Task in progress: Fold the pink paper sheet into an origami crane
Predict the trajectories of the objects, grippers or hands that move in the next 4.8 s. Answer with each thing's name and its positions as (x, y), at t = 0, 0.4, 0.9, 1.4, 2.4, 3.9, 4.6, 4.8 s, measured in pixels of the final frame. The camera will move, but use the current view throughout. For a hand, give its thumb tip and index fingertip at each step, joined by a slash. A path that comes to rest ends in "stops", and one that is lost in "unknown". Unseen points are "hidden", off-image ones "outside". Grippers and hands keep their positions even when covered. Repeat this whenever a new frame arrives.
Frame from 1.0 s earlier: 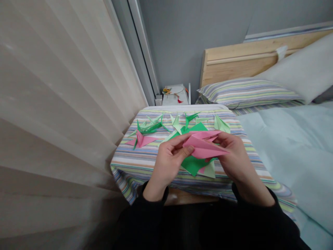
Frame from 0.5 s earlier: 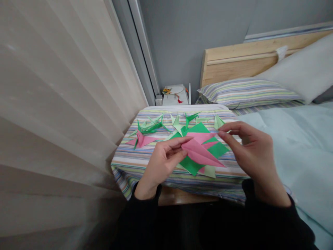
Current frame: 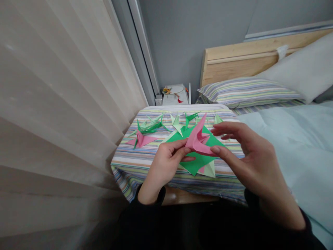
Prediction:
pink folded paper: (198, 140) (198, 141) (194, 138) (193, 130) (195, 150) (192, 156) (203, 154) (203, 154)
left hand: (197, 147)/(201, 143) (197, 147)/(197, 145) (195, 144)/(192, 139) (186, 136)/(184, 136) (190, 141)/(192, 145) (187, 139)/(186, 134) (197, 153)/(191, 149) (195, 150)/(190, 146)
right hand: (209, 144)/(213, 129) (202, 155)/(197, 140) (195, 151)/(197, 143) (194, 142)/(193, 141) (198, 141)/(199, 143) (186, 154)/(188, 148) (196, 150)/(198, 153) (198, 149)/(200, 154)

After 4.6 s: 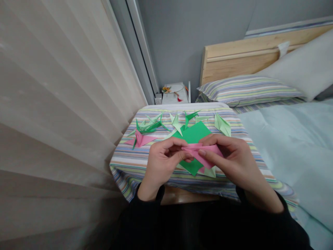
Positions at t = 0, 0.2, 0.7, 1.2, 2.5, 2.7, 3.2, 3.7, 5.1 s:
pink folded paper: (203, 154) (203, 154) (206, 152) (203, 153) (203, 149) (198, 150) (203, 145) (200, 142) (193, 156)
left hand: (196, 153)/(190, 149) (195, 150)/(190, 146) (194, 150)/(200, 144) (191, 151)/(194, 144) (195, 145)/(190, 147) (191, 148)/(189, 149) (188, 144)/(184, 145) (186, 143)/(183, 142) (191, 148)/(194, 153)
right hand: (196, 150)/(198, 153) (198, 149)/(200, 154) (198, 146)/(204, 148) (202, 148)/(206, 154) (198, 147)/(206, 151) (200, 149)/(209, 155) (200, 148)/(206, 129) (205, 138)/(213, 129) (193, 151)/(198, 150)

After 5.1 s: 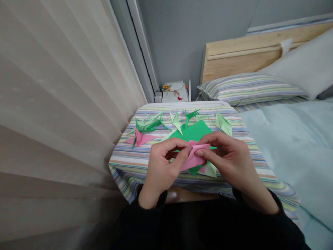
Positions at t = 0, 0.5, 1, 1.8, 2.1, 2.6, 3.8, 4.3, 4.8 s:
pink folded paper: (194, 156) (196, 155) (199, 154) (203, 159) (205, 161) (200, 148) (201, 143) (202, 143) (204, 151)
left hand: (191, 148)/(194, 153) (199, 154)/(194, 150) (199, 145)/(196, 144) (198, 147)/(196, 155) (193, 146)/(194, 156) (191, 142)/(188, 151) (203, 149)/(204, 136) (199, 147)/(207, 128) (199, 146)/(195, 142)
right hand: (194, 150)/(199, 150) (193, 149)/(196, 151) (199, 142)/(203, 141) (196, 147)/(199, 156) (199, 146)/(204, 152) (201, 151)/(206, 155) (204, 137)/(207, 137) (206, 136)/(203, 133) (200, 144)/(200, 143)

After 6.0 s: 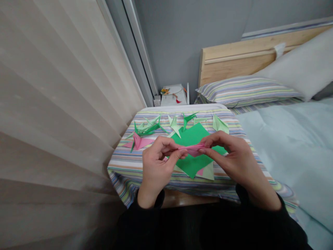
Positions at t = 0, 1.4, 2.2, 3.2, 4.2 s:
pink folded paper: (193, 150) (201, 150) (200, 150) (202, 145) (203, 148)
left hand: (185, 149)/(176, 150) (188, 153)/(183, 155) (196, 153)/(191, 156) (198, 149)/(192, 151) (191, 158)/(183, 154)
right hand: (199, 148)/(203, 151) (210, 140)/(213, 137) (204, 141)/(205, 147) (198, 139)/(202, 136) (184, 155)/(191, 155)

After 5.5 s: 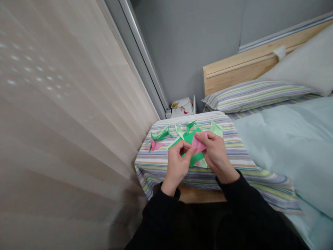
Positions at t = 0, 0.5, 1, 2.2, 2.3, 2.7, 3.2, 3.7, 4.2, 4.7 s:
pink folded paper: (199, 142) (196, 135) (189, 141) (184, 149) (183, 149) (181, 148) (181, 147) (184, 148) (186, 147) (187, 145)
left hand: (198, 146)/(193, 152) (197, 139)/(194, 145) (191, 144)/(187, 151) (182, 143)/(182, 146) (181, 143)/(180, 147) (179, 142)/(177, 148) (177, 140)/(177, 145) (182, 144)/(185, 149) (183, 145)/(182, 151) (183, 145)/(182, 150)
right hand: (195, 134)/(197, 136) (190, 136)/(194, 138) (189, 136)/(191, 137) (181, 143)/(185, 147) (180, 145)/(183, 148) (178, 146)/(182, 150) (178, 149)/(187, 156) (182, 145)/(184, 147) (182, 144)/(185, 146) (188, 138)/(189, 143)

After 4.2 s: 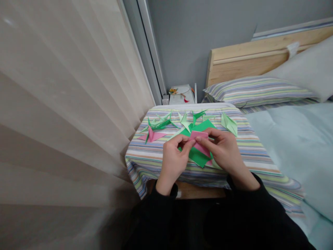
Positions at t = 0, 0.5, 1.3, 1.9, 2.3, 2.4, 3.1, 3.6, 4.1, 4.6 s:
pink folded paper: (200, 142) (201, 140) (187, 139) (197, 139) (191, 132) (192, 130) (194, 134) (195, 135) (195, 142) (194, 141)
left hand: (195, 140)/(193, 147) (195, 140)/(193, 146) (182, 132)/(181, 144) (202, 147)/(198, 146) (200, 140)/(193, 139) (198, 139)/(192, 140) (194, 139)/(184, 133) (184, 134)/(193, 142) (198, 140)/(184, 132) (193, 136)/(189, 138)
right hand: (196, 138)/(198, 142) (203, 131)/(203, 138) (199, 140)/(201, 144) (198, 134)/(199, 138) (197, 133)/(199, 136) (194, 136)/(196, 142) (203, 132)/(202, 134) (206, 138)/(200, 145) (196, 139)/(203, 135) (197, 139)/(202, 139)

